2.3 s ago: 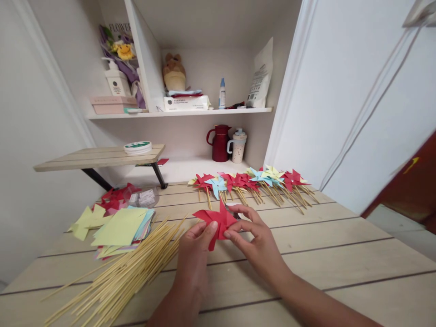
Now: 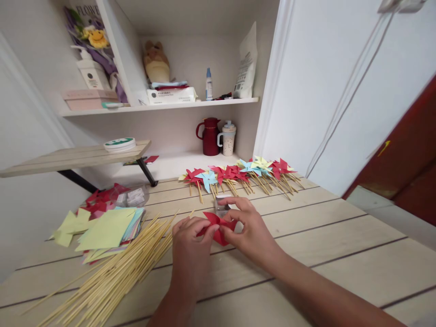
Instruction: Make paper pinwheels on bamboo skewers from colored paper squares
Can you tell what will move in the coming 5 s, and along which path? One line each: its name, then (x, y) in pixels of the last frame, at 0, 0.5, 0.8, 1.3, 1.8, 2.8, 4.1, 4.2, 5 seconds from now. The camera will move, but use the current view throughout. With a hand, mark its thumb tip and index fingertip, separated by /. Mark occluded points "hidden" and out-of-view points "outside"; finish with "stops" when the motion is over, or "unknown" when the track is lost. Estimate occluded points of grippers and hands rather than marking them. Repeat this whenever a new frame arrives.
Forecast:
red paper pinwheel: (218, 226) (223, 208) (221, 211) (219, 216) (219, 218) (202, 218) (208, 217) stops
right hand: (224, 226)/(225, 232) (225, 211)/(229, 215) (225, 214)/(228, 218) (221, 221)/(224, 225) (219, 221)/(221, 224) (215, 232)/(213, 232) (214, 224)/(219, 232) stops

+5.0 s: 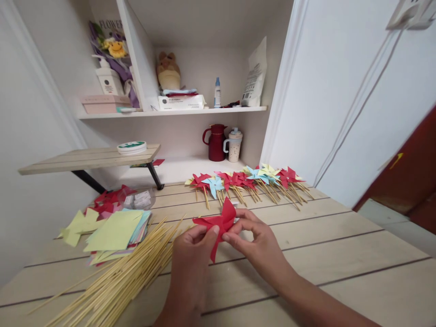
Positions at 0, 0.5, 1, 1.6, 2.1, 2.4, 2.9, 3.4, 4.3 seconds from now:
red paper pinwheel: (219, 223) (218, 228) (224, 231) (235, 218) (231, 222) (229, 225) (228, 229) (232, 228) (222, 225)
left hand: (219, 226)/(220, 229) (221, 227)/(220, 229) (224, 232)/(224, 235) (214, 216)/(219, 215) (221, 222)/(219, 220) (220, 221)/(222, 222) (225, 233)/(220, 232) (219, 231)/(223, 218) (216, 228)/(219, 228)
right hand: (224, 233)/(230, 239) (230, 222)/(224, 208) (226, 232)/(225, 231) (236, 217)/(235, 220) (232, 222)/(233, 227) (231, 224)/(233, 230) (230, 229)/(229, 232) (236, 225)/(231, 227) (237, 228)/(235, 209)

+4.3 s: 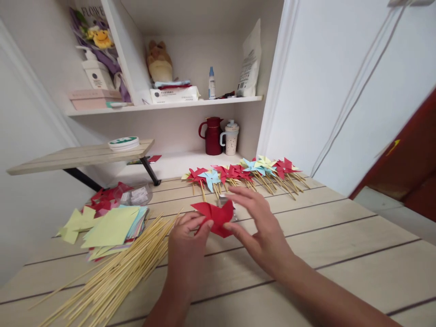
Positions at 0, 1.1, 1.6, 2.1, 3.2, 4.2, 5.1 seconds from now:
red paper pinwheel: (216, 217) (220, 218) (221, 218) (220, 222) (204, 220) stops
left hand: (211, 220)/(214, 220) (218, 223)/(216, 226) (218, 223)/(212, 220) (217, 225)/(214, 231) (205, 219)/(202, 221) (206, 221)/(203, 228) (206, 221)/(204, 227)
right hand: (231, 219)/(228, 200) (221, 223)/(219, 224) (222, 222)/(220, 220) (221, 226)/(218, 225) (246, 228)/(246, 226) (254, 230)/(252, 237) (248, 234)/(248, 237)

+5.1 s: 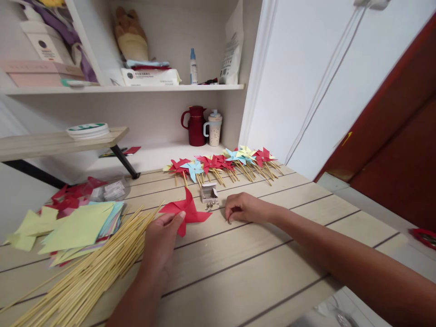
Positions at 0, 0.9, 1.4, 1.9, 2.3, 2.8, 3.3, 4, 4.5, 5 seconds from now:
red paper pinwheel: (186, 212) (193, 216) (192, 215) (191, 215) (190, 216) (191, 215) (192, 216) (194, 217) stops
left hand: (186, 212)/(185, 218) (192, 215)/(189, 227) (192, 215)/(189, 227) (192, 215)/(188, 225) (190, 215)/(188, 227) (190, 215)/(188, 226) (191, 216)/(185, 230) (192, 218)/(188, 230) (193, 218)/(186, 233) (194, 220)/(185, 234)
right hand: (228, 221)/(228, 223) (227, 228)/(223, 222) (230, 223)/(226, 220) (230, 212)/(223, 208) (224, 215)/(224, 223) (236, 214)/(235, 221) (231, 220)/(226, 225) (239, 227)/(238, 231) (238, 227)/(233, 235) (244, 230)/(241, 236)

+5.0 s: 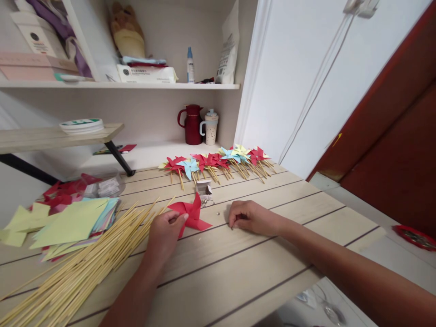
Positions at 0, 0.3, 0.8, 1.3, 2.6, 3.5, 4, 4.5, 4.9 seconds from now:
red paper pinwheel: (190, 214) (190, 214) (190, 215) (190, 214) (190, 217) (190, 216) (190, 215) (171, 201) (177, 200)
small metal thumbtack: hidden hidden (226, 213) (226, 213) (226, 213) (226, 215) (226, 210) (184, 204) (182, 210)
left hand: (187, 215)/(178, 229) (189, 215)/(179, 229) (188, 215)/(180, 228) (188, 215)/(180, 229) (188, 217)/(180, 229) (187, 216)/(176, 229) (186, 216)/(177, 229) (169, 202)/(170, 211) (176, 205)/(179, 212)
right hand: (236, 225)/(233, 230) (238, 218)/(232, 220) (240, 214)/(233, 214) (231, 213)/(227, 212) (225, 209)/(230, 211) (229, 217)/(227, 217) (230, 210)/(229, 213) (182, 203)/(188, 207) (182, 208)/(187, 212)

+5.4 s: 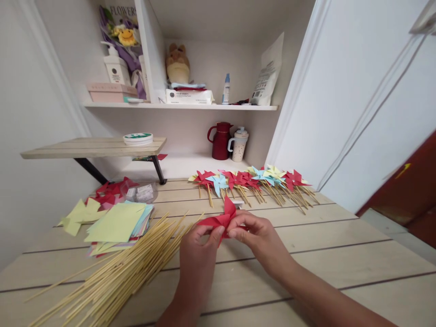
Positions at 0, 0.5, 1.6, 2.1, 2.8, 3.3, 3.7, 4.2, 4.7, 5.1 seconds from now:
red paper pinwheel: (221, 221) (225, 224) (223, 223) (227, 223) (229, 223) (229, 223) (228, 222) (205, 221) (215, 220) (228, 226)
left hand: (221, 227)/(224, 233) (224, 228)/(225, 237) (226, 227)/(227, 237) (227, 230)/(230, 228) (228, 229)/(230, 230) (229, 231)/(228, 227) (228, 229)/(227, 231) (204, 222)/(205, 231) (213, 221)/(213, 228) (227, 228)/(228, 233)
right hand: (228, 230)/(231, 235) (231, 229)/(232, 232) (231, 230)/(235, 238) (231, 230)/(236, 236) (233, 229)/(236, 237) (234, 229)/(235, 232) (233, 227)/(236, 236) (228, 256)/(224, 266) (238, 222)/(233, 210) (234, 228)/(230, 225)

